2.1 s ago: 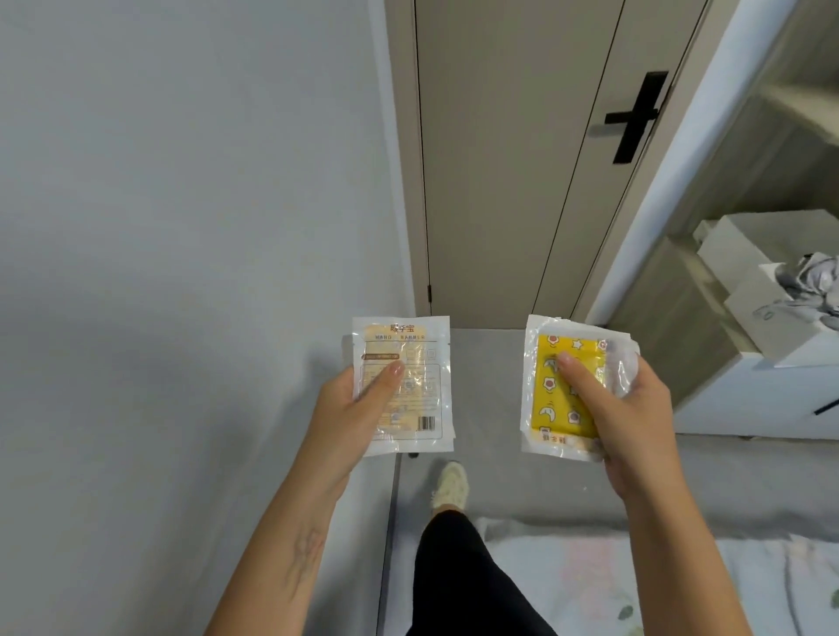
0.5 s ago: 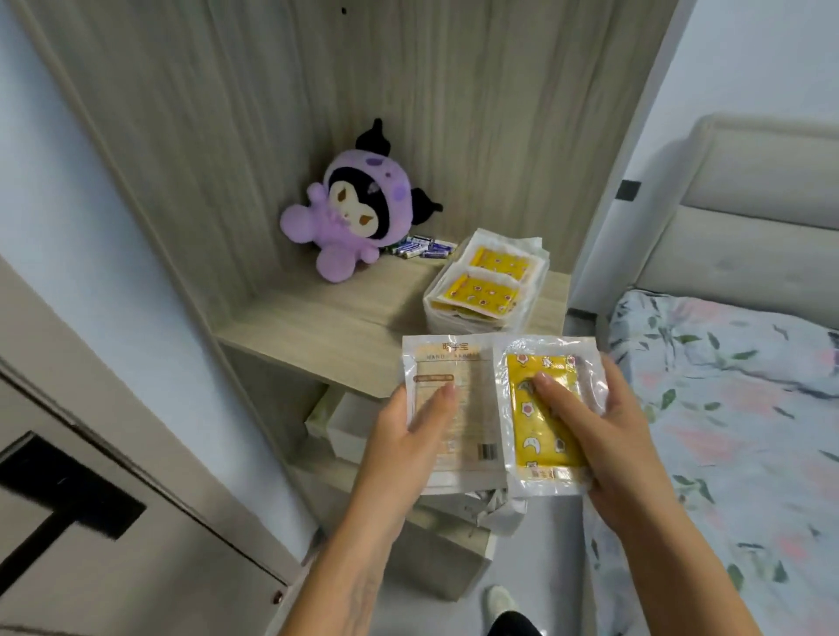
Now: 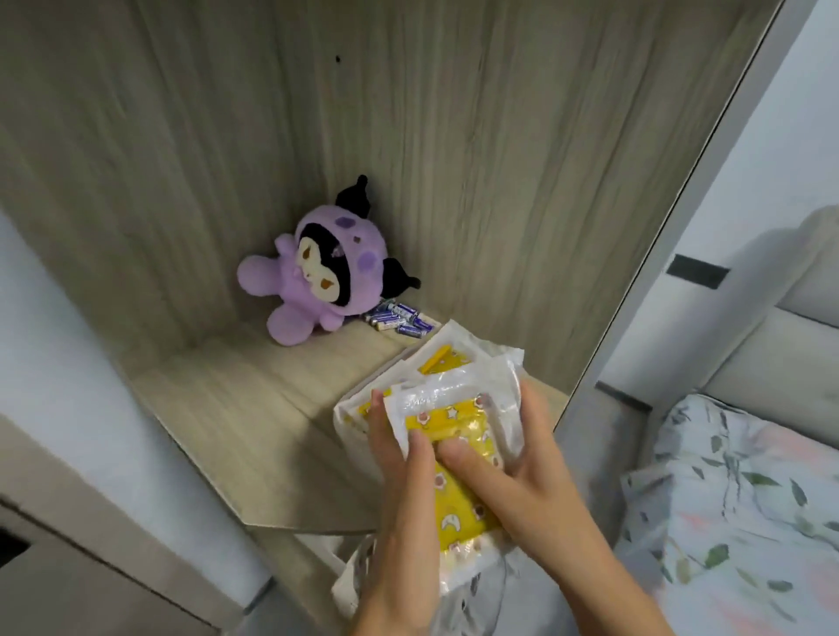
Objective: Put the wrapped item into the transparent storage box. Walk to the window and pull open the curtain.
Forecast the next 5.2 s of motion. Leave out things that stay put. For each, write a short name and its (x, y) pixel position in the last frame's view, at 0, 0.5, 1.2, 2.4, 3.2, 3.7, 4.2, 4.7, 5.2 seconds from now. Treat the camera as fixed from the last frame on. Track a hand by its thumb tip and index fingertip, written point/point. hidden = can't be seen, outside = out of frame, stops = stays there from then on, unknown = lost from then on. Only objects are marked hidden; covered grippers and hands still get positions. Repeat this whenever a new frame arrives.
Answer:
beige-backed wrapped packets: (335, 447) (424, 308) hidden hidden hidden hidden hidden hidden hidden
yellow wrapped packets: (459, 466) (423, 357) (477, 340) (449, 368) (453, 375) (453, 375) hidden hidden hidden
right hand: (429, 439)/(463, 363) (422, 349)/(408, 312) (483, 357)/(485, 355) (446, 358)/(452, 335) (534, 359)/(525, 355) outside unknown

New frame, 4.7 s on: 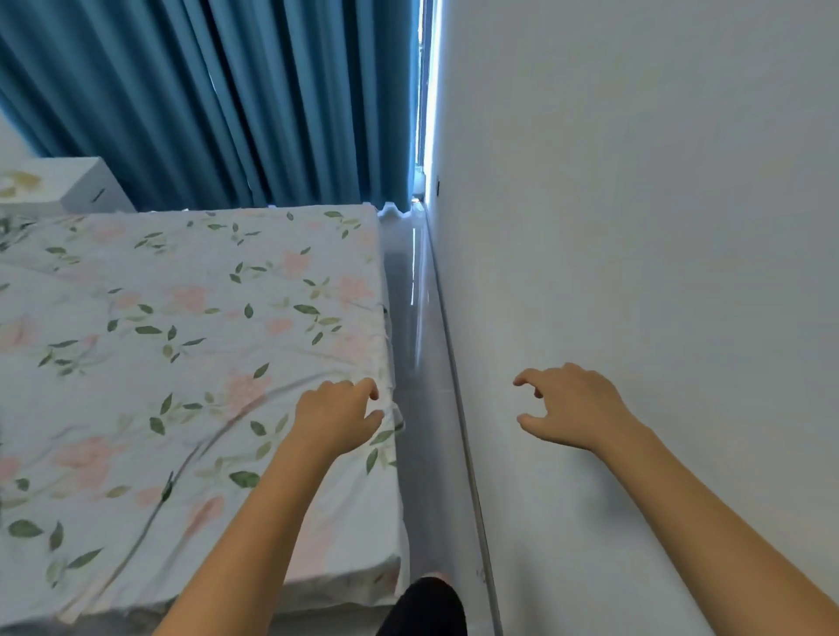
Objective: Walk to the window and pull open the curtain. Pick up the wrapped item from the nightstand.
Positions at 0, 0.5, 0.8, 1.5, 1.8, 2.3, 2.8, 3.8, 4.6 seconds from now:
left hand: (381, 404)/(371, 390) (388, 265)/(379, 261) (358, 187)/(347, 186) (367, 109)/(362, 115) (361, 89)/(358, 95) (343, 63)/(341, 68) (286, 51)/(279, 55) (94, 73)/(91, 83) outside
right hand: (517, 409)/(509, 375) (475, 267)/(473, 252) (410, 179)/(405, 163) (406, 96)/(403, 90) (395, 76)/(394, 75) (376, 52)/(374, 51) (301, 32)/(300, 36) (108, 56)/(98, 61) (7, 109)/(11, 118)

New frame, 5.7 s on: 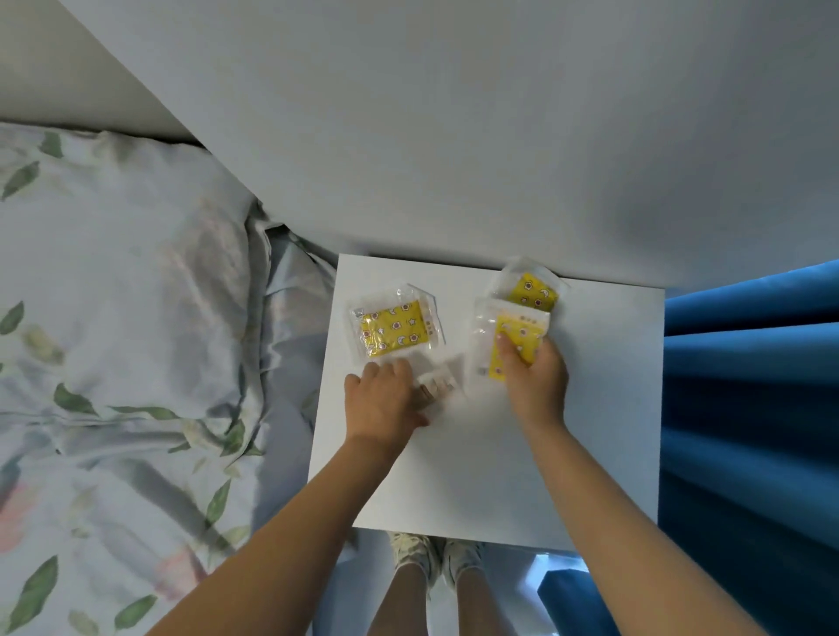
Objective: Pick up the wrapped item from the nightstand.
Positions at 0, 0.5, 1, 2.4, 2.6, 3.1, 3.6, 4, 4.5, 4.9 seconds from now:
beige-backed wrapped packet: (427, 388) (409, 338) (388, 386) hidden hidden hidden hidden hidden hidden hidden
yellow wrapped packet: (511, 344) (495, 321) (520, 364) hidden hidden hidden hidden hidden hidden hidden
yellow wrapped packet: (395, 325) (405, 305) hidden hidden hidden hidden hidden hidden hidden hidden
yellow wrapped packet: (531, 291) (533, 284) (556, 298) hidden hidden hidden hidden hidden hidden hidden
left hand: (430, 408)/(406, 365) (415, 362)/(412, 313) (403, 381)/(405, 372) unknown
right hand: (495, 333)/(502, 342) (480, 314)/(514, 296) (496, 358)/(517, 335) unknown

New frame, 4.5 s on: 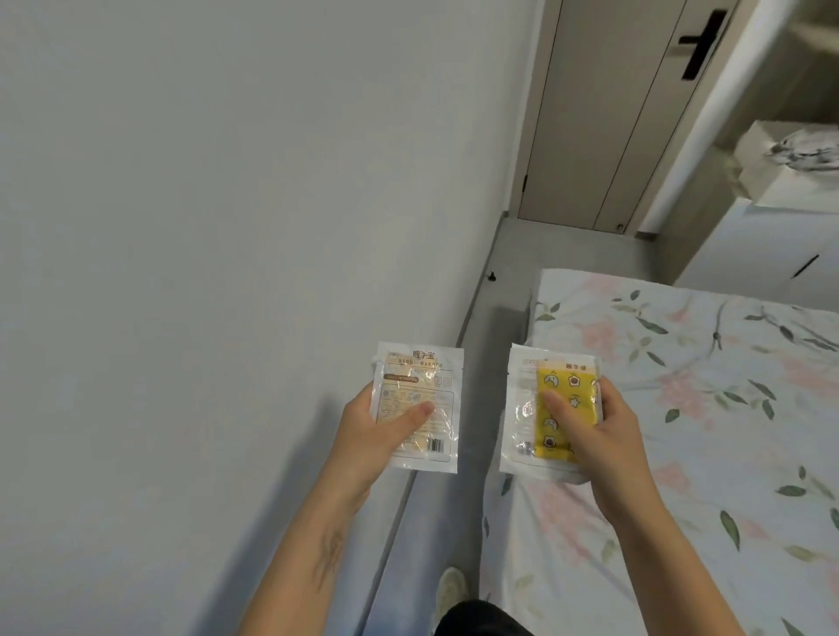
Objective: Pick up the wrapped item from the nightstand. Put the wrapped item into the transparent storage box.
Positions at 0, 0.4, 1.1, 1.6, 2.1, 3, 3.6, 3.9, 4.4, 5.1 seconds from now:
beige-backed wrapped packet: (417, 407) (479, 251) (518, 123) (532, 86) (582, 32) (732, 11) outside outside outside outside
yellow wrapped packet: (554, 412) (588, 265) (571, 106) (581, 76) (622, 28) (754, 5) outside outside outside outside
left hand: (428, 411)/(418, 389) (487, 253)/(479, 243) (522, 129)/(519, 123) (534, 91)/(532, 87) (584, 39)/(584, 33) (733, 14)/(740, 10) outside outside outside outside
right hand: (545, 393)/(557, 382) (583, 259)/(591, 250) (568, 110)/(574, 103) (581, 81)/(585, 77) (622, 34)/(625, 32) (759, 10)/(767, 4) outside outside outside outside

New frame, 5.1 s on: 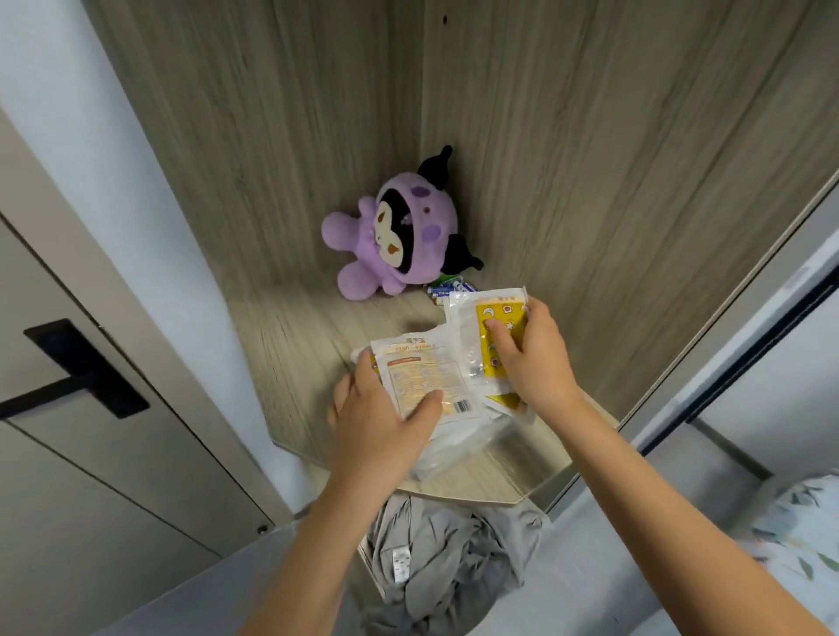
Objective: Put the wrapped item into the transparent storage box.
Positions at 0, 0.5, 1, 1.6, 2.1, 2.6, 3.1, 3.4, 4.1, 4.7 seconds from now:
yellow wrapped packet: (493, 341) (481, 345) (485, 335) (485, 348) (486, 357) (482, 347) (475, 343) (483, 340) (483, 340) (490, 344)
left hand: (433, 386)/(373, 344) (424, 383)/(365, 333) (424, 381)/(363, 347) (420, 377)/(358, 338) (397, 379)/(348, 332) (418, 383)/(356, 347) (414, 391)/(355, 349) (420, 396)/(362, 346) (397, 405)/(367, 352) (407, 388)/(390, 335)
right hand: (489, 314)/(505, 297) (474, 325)/(495, 333) (474, 320)/(492, 295) (470, 337)/(484, 311) (502, 329)/(519, 281) (486, 373)/(485, 320) (453, 382)/(452, 320) (440, 392)/(426, 347) (435, 388)/(416, 346) (496, 367)/(493, 319)

